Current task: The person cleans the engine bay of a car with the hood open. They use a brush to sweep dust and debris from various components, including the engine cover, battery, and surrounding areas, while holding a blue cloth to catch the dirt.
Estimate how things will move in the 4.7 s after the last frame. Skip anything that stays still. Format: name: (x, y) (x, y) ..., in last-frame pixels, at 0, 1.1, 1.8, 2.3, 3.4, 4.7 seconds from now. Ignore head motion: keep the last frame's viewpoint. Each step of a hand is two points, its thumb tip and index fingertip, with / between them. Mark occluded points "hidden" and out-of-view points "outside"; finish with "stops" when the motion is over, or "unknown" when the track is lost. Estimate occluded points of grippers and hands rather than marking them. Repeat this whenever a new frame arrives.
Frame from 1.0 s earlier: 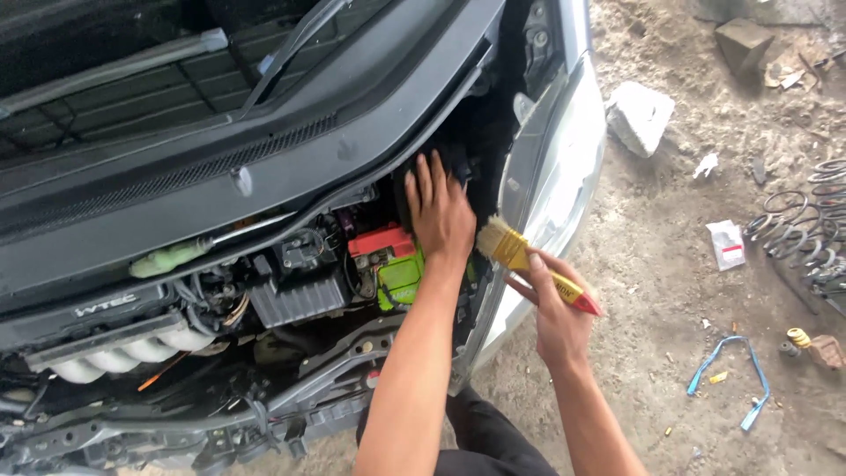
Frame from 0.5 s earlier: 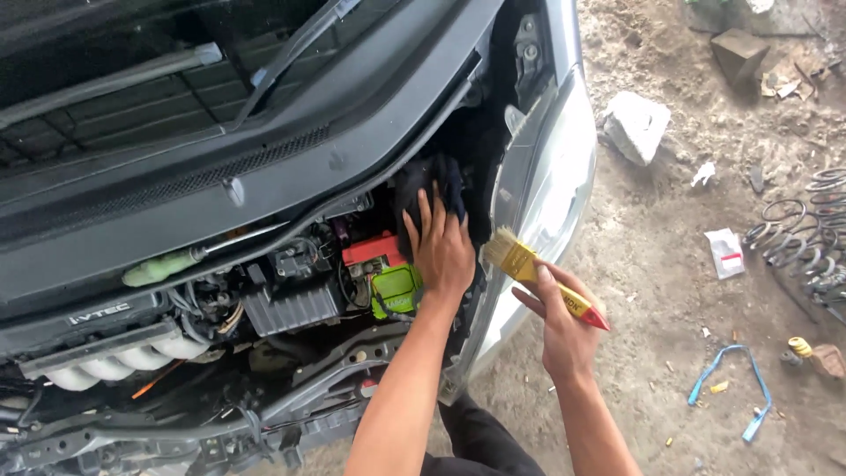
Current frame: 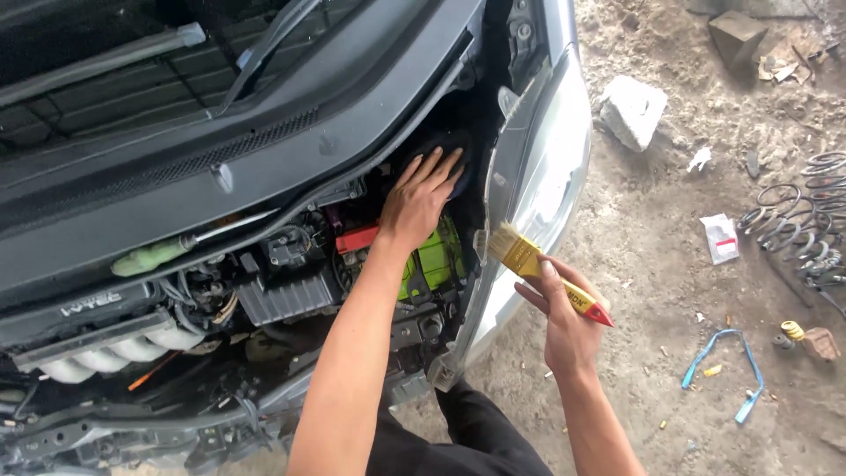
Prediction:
yellow paintbrush with red tip: (547, 272) (426, 222) (450, 225) (547, 279) (478, 197) (432, 272)
dark blue cloth: (442, 161) (369, 259) (369, 256) (404, 174) (398, 238) (377, 301)
left hand: (449, 194)/(461, 170) (381, 293)/(379, 269) (379, 294)/(379, 269) (418, 194)/(414, 181) (417, 274)/(415, 259) (392, 319)/(393, 301)
right hand: (543, 264)/(540, 255) (412, 226)/(408, 211) (442, 218)/(444, 209) (542, 280)/(539, 264) (447, 190)/(455, 190) (414, 278)/(420, 287)

